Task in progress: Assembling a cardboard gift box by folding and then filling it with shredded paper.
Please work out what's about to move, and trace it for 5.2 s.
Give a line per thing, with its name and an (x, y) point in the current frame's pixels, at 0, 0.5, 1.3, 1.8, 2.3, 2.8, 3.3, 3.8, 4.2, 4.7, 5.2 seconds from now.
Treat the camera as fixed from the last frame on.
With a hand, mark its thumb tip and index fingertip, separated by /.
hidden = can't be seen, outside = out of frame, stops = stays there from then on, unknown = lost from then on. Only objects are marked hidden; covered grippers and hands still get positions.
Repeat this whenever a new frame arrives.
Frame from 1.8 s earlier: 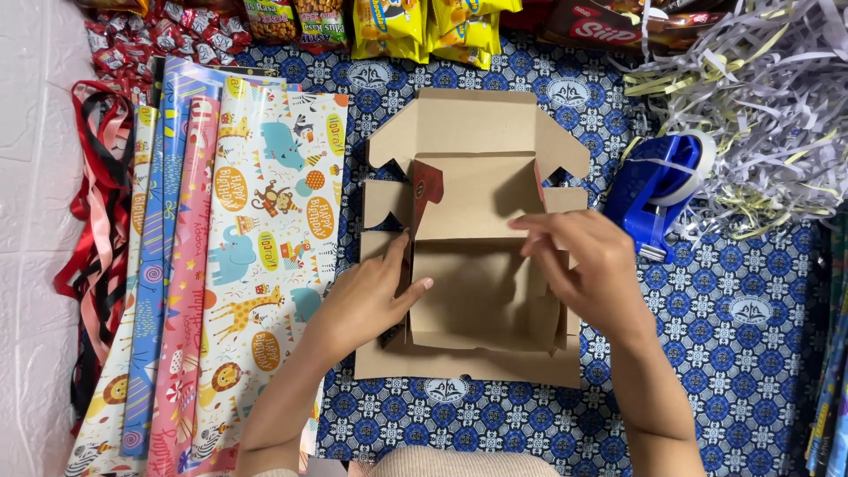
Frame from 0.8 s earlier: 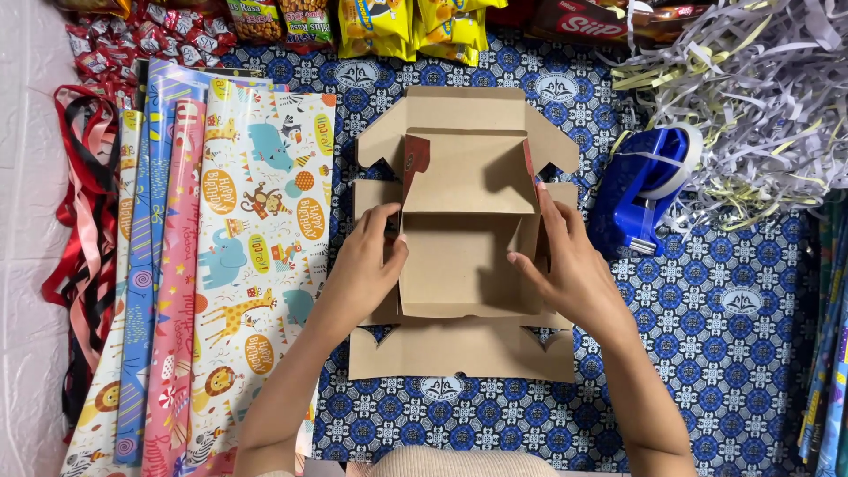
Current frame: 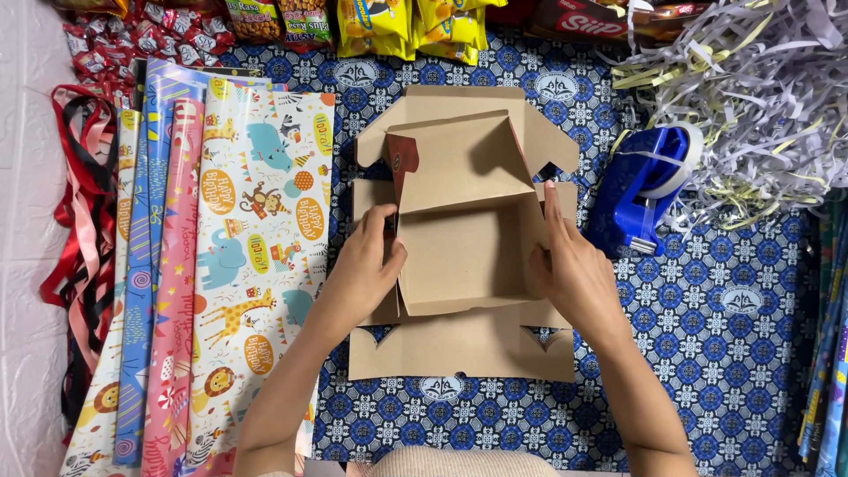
left hand: (396, 242)/(393, 209) (394, 239)/(392, 209) (391, 238)/(387, 209) (394, 239)/(390, 208) (394, 237)/(390, 208) (394, 239)/(390, 209) (394, 240)/(390, 210) (393, 239)/(389, 211) (395, 240)/(391, 210) (489, 320)/(503, 297) (467, 330)/(521, 310)
right hand: (543, 254)/(549, 185) (556, 248)/(548, 191) (552, 247)/(540, 192) (545, 245)/(537, 194) (545, 234)/(534, 190) (548, 244)/(536, 191) (545, 249)/(535, 194) (543, 249)/(535, 196) (538, 248)/(535, 197) (527, 253)/(528, 204) (528, 267)/(523, 223)

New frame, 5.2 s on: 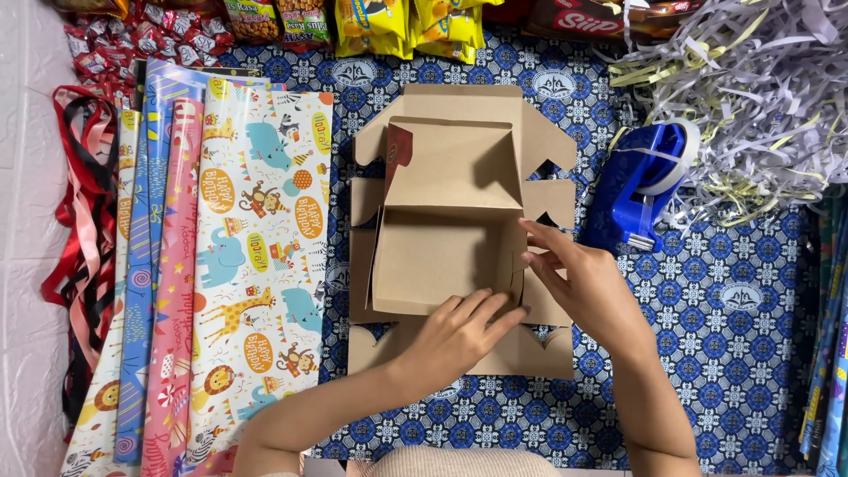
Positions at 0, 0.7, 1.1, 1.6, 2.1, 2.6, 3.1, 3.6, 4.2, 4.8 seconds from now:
left hand: (467, 328)/(519, 308) (480, 319)/(518, 311) (478, 324)/(514, 310) (475, 325)/(517, 310) (475, 328)/(518, 311) (480, 323)/(517, 310) (434, 275)/(441, 238) (395, 246)/(386, 209) (401, 236)/(397, 195) (393, 245)/(390, 218)
right hand: (526, 264)/(521, 221) (525, 266)/(516, 249) (524, 269)/(521, 247) (523, 270)/(517, 233) (519, 277)/(506, 246) (517, 273)/(507, 250) (532, 258)/(522, 220) (535, 253)/(536, 214) (529, 237)/(535, 198) (543, 247)/(537, 202)

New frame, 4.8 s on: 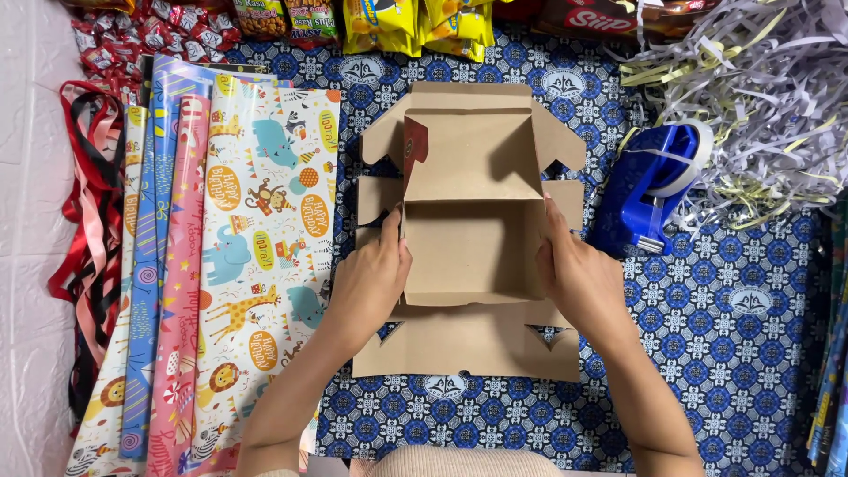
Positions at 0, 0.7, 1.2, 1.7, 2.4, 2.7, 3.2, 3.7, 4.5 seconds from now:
right hand: (551, 247)/(545, 203) (546, 249)/(546, 205) (545, 246)/(547, 204) (526, 241)/(544, 204) (526, 242)/(544, 204) (526, 242)/(542, 204) (537, 238)/(543, 204) stops

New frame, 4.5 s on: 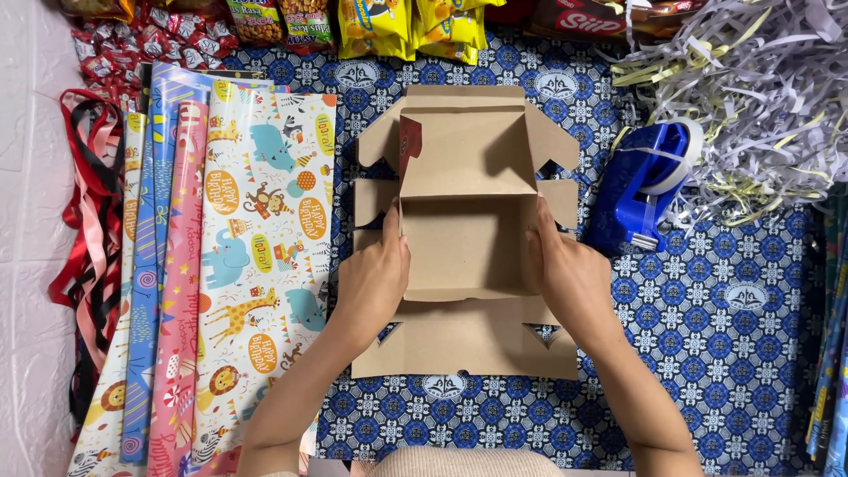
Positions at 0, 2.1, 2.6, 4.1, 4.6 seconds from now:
handful of shredded paper: hidden outside (470, 239) (467, 246) (467, 245)
left hand: (399, 243)/(394, 215) (407, 239)/(396, 207) (388, 233)/(386, 196) (429, 300)/(430, 297) (445, 270)/(444, 261)
right hand: (535, 237)/(538, 204) outside (463, 284)/(439, 252) (538, 245)/(539, 245) (515, 260)/(499, 246)

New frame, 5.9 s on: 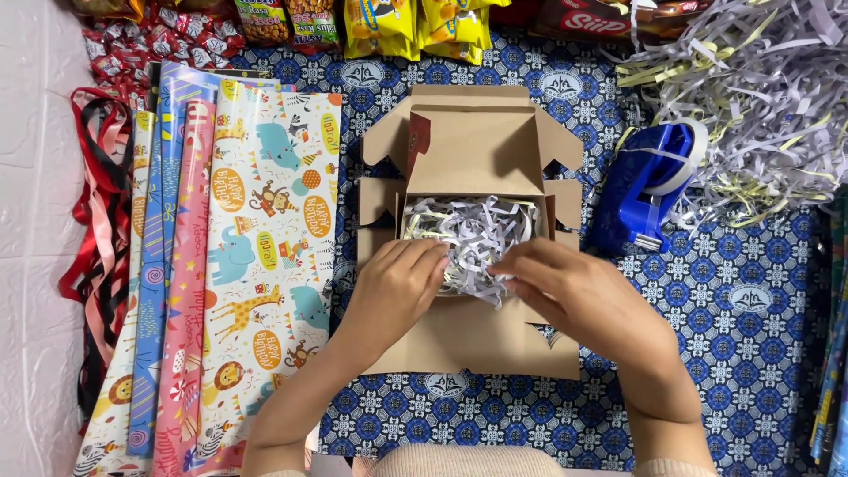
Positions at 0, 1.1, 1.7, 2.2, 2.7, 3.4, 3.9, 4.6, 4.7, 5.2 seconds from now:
left hand: (447, 264)/(446, 252) (463, 295)/(451, 281) (467, 289)/(461, 274) (464, 262)/(456, 224) (452, 259)/(450, 235) (426, 250)/(430, 237) (433, 256)/(447, 237) stops
right hand: (508, 281)/(497, 277) (470, 249)/(447, 235) (489, 253)/(476, 215) (493, 254)/(475, 223) (513, 254)/(492, 225) (472, 254)/(475, 257) (474, 256)/(468, 245) (487, 256)/(479, 231) (493, 255)/(483, 233) (492, 252)/(487, 225)

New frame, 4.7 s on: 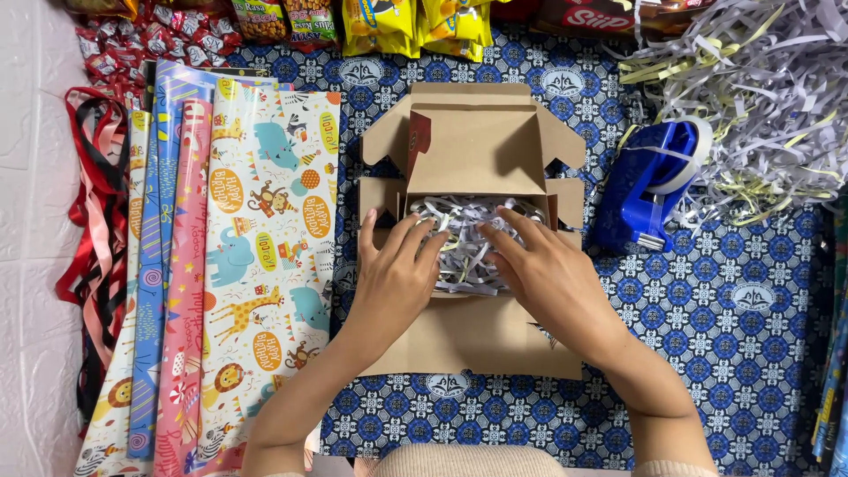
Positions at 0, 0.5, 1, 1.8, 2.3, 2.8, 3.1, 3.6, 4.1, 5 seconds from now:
left hand: (434, 254)/(443, 235) (433, 252)/(444, 235) (432, 254)/(446, 237) (403, 234)/(407, 208) (411, 241)/(402, 201) (417, 247)/(409, 206) (416, 246)/(406, 206) (457, 262)/(458, 247) (463, 263)/(448, 237) (465, 256)/(447, 221)
right hand: (495, 255)/(484, 233) (494, 252)/(489, 225) (495, 250)/(489, 243) (494, 240)/(490, 225) (469, 264)/(455, 228) (462, 271)/(446, 234) (476, 270)/(457, 235) (486, 249)/(459, 245) (496, 236)/(484, 218) (491, 238)/(491, 207)

